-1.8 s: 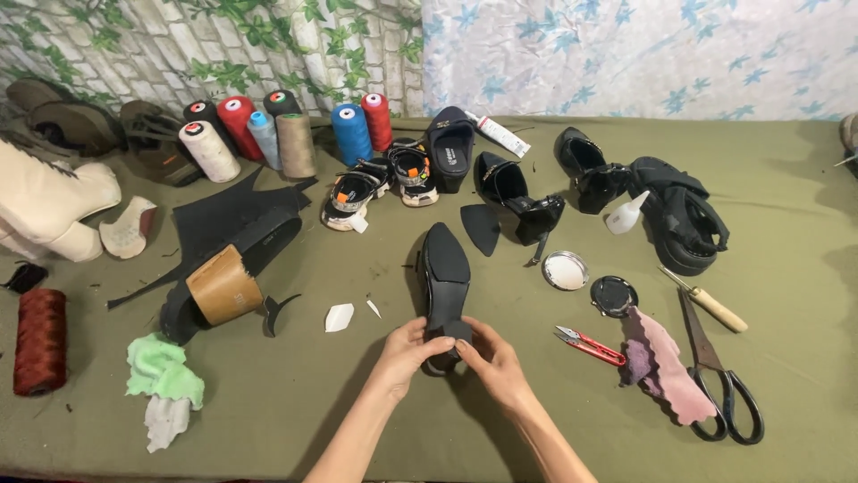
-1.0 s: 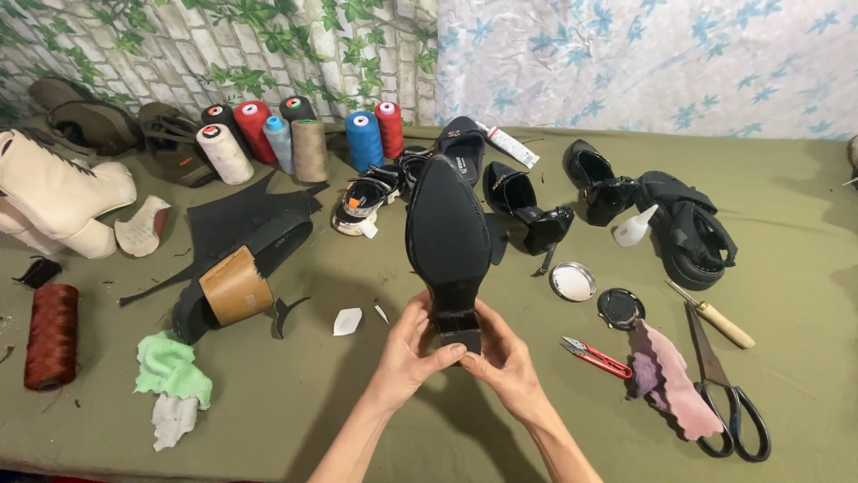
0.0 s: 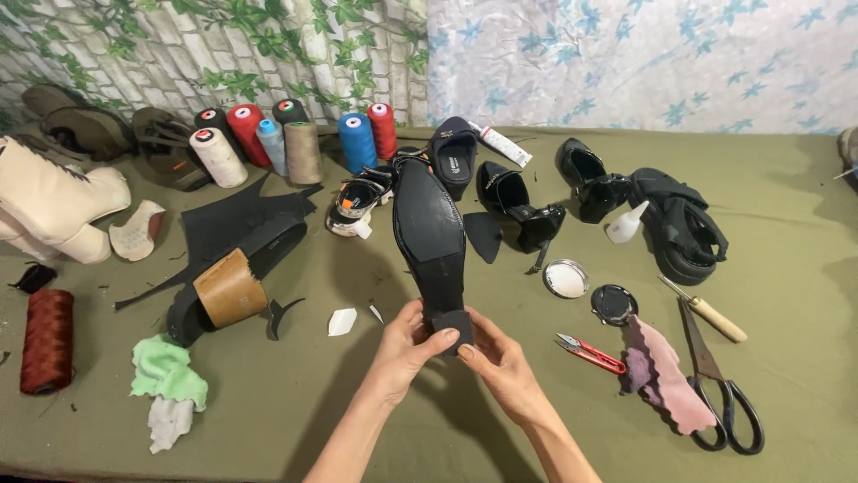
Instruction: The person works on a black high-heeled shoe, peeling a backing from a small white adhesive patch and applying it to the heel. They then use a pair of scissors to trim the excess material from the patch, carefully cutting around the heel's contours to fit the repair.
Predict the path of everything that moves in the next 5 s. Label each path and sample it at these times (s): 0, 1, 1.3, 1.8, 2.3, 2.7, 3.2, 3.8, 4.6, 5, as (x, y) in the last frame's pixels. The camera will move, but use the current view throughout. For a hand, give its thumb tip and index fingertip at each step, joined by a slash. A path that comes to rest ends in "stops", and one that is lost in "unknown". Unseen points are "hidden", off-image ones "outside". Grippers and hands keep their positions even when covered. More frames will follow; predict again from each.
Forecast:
black block-heeled shoe with pointed toe: (433, 255) (402, 253) (411, 259) (401, 270) (396, 269) (399, 270) (401, 269) (402, 271) (411, 246) (423, 247)
large black-handled scissors: (711, 378) (711, 378) (711, 378) (711, 378) (711, 378) (711, 378) (715, 375) (749, 387) (513, 358) (496, 365)
left hand: (454, 334)/(446, 303) (427, 323)/(414, 301) (430, 322)/(411, 295) (409, 321)/(410, 306) (403, 319)/(409, 302) (406, 321)/(412, 301) (410, 323)/(415, 303) (412, 327)/(407, 304) (415, 319)/(404, 283) (423, 318)/(417, 286)
right hand: (463, 349)/(462, 310) (476, 353)/(476, 314) (614, 332)/(611, 318) (680, 315)/(681, 315) (722, 315)/(716, 312) (732, 362)/(738, 370) (728, 405)/(738, 422) (754, 410)/(764, 425) (513, 392)/(527, 377) (502, 405)/(519, 385)

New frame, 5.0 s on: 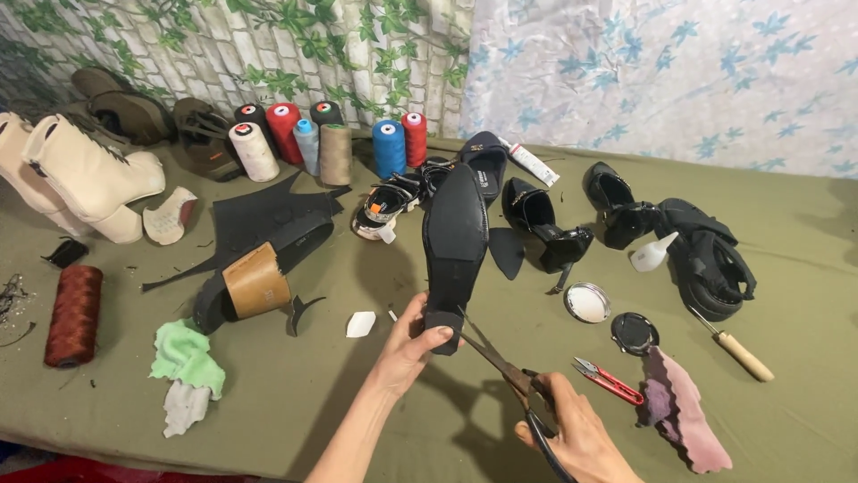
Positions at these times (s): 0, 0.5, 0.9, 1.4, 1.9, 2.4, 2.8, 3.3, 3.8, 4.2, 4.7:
black block-heeled shoe with pointed toe: (453, 256) (467, 264) (448, 264) (446, 258) (446, 258) (449, 261) (450, 257) (448, 257) (431, 255) (431, 256) (420, 254)
large black-handled scissors: (519, 382) (523, 384) (543, 381) (531, 391) (548, 406) stops
left hand: (449, 328)/(442, 295) (452, 344)/(439, 299) (441, 331)/(439, 306) (457, 344)/(442, 300) (431, 325)/(439, 297) (439, 332)/(443, 302) (446, 336)/(442, 298) (448, 343)/(439, 296) (438, 326)/(439, 301) (431, 322)/(435, 300) (440, 330)/(425, 298)
right hand: (520, 424)/(537, 405) (517, 425)/(543, 391) (535, 421)/(555, 401) (531, 406)/(550, 360) (471, 343)/(470, 325) (483, 340)/(477, 335) (485, 339)/(482, 337) (488, 339)/(486, 331) (479, 337)/(470, 326) (475, 341)/(469, 325) (529, 389)/(530, 372)

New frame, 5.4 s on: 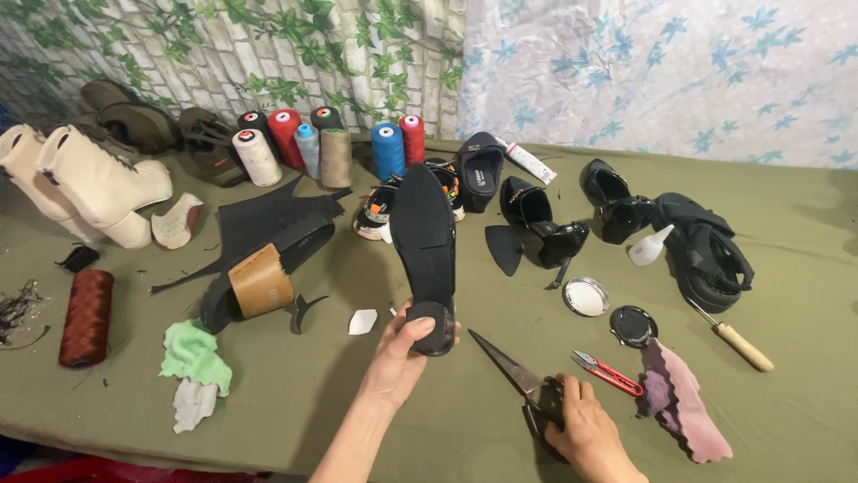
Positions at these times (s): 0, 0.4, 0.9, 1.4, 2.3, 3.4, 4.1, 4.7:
black block-heeled shoe with pointed toe: (425, 258) (423, 263) (439, 258) (450, 262) (451, 265) (449, 262) (449, 268) (446, 297)
large black-handled scissors: (530, 385) (541, 386) (518, 371) (513, 369) (512, 373) (508, 373) (522, 385) (520, 351)
left hand: (430, 321)/(432, 309) (425, 320)/(439, 307) (448, 337)/(445, 305) (453, 343)/(450, 311) (452, 342)/(451, 301) (448, 347)/(444, 307) (441, 349)/(456, 313) (447, 343)/(399, 304)
right hand: (551, 427)/(560, 383) (565, 427)/(563, 387) (512, 413)/(531, 356) (509, 416)/(531, 351) (506, 422)/(528, 368) (505, 422)/(520, 355) (504, 428)/(529, 380) (518, 383)/(544, 345)

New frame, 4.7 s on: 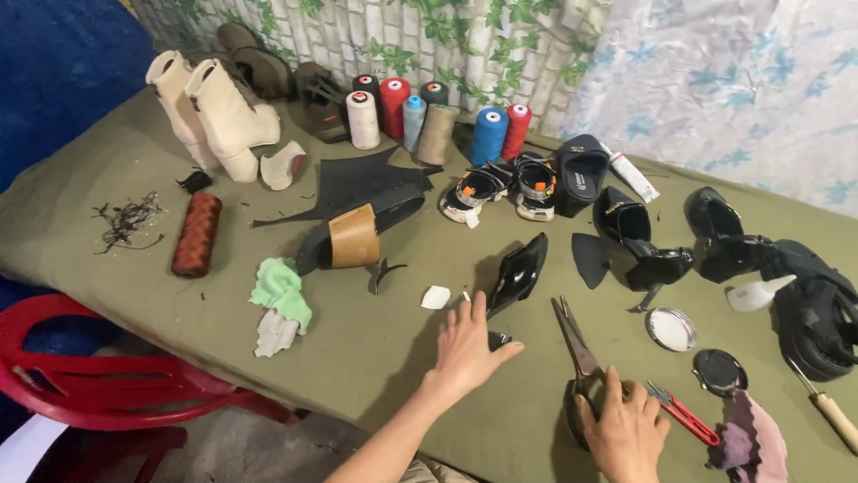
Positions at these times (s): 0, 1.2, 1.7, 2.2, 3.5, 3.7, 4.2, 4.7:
black block-heeled shoe with pointed toe: (513, 286) (513, 286) (513, 286) (513, 286) (556, 293) (550, 289) (559, 294) (565, 301)
large black-handled scissors: (587, 369) (601, 377) (601, 377) (601, 377) (578, 393) (586, 392) (605, 400) (655, 422)
right hand: (579, 401)/(614, 370) (372, 426)/(351, 375) (356, 396)/(349, 373) (402, 420)/(408, 397) (571, 429)/(599, 407) (579, 427)/(600, 410) (591, 413)/(595, 387) (554, 397)/(561, 352)

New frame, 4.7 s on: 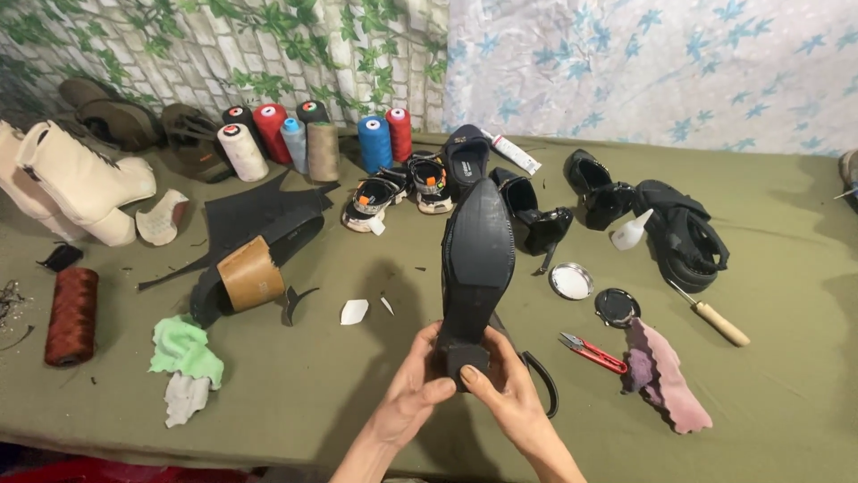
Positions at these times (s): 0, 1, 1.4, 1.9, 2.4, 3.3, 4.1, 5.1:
black block-heeled shoe with pointed toe: (475, 279) (451, 284) (445, 277) (438, 276) (457, 288) (479, 294) (470, 283) (473, 285)
large black-handled scissors: (527, 369) (527, 369) (512, 356) (523, 358) (544, 378) (500, 326) (468, 297) (469, 311)
left hand: (451, 384)/(452, 324) (459, 368)/(452, 331) (468, 365)/(462, 323) (450, 352)/(441, 322) (431, 349)/(428, 312) (427, 307)/(433, 267) (413, 293)/(420, 248) (412, 297)/(423, 248)
right hand: (466, 369)/(471, 326) (502, 378)/(504, 347) (512, 395)/(536, 382) (536, 381)/(525, 377) (555, 426)/(561, 390) (498, 371)/(531, 338) (475, 345)/(506, 307) (472, 355)/(512, 332)

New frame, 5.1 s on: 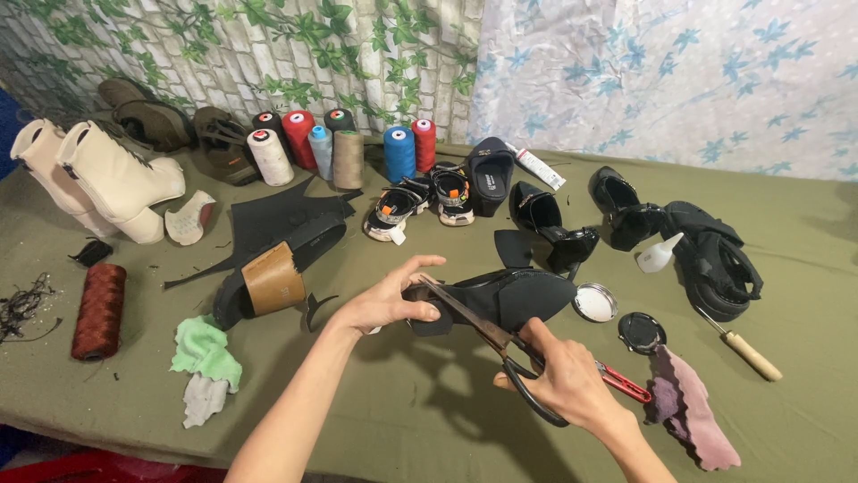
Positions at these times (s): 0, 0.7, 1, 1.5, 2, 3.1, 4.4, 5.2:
black block-heeled shoe with pointed toe: (492, 301) (484, 302) (479, 303) (468, 275) (451, 291) (441, 258) (376, 257) (383, 259)
large black-handled scissors: (501, 342) (495, 343) (502, 328) (520, 329) (512, 341) (545, 345) (490, 340) (504, 353)
left hand: (435, 315)/(446, 265) (430, 319)/(439, 262) (424, 323)/(433, 263) (434, 303)/(435, 284) (436, 306)/(431, 299) (457, 316)/(425, 289) (443, 305)/(415, 264) (442, 304)/(423, 274)
right hand: (493, 378)/(535, 355) (487, 384)/(529, 357) (490, 364)/(538, 331) (505, 361)/(544, 351) (498, 368)/(535, 358) (526, 371)/(554, 360) (487, 379)/(510, 356) (489, 369)/(518, 375)

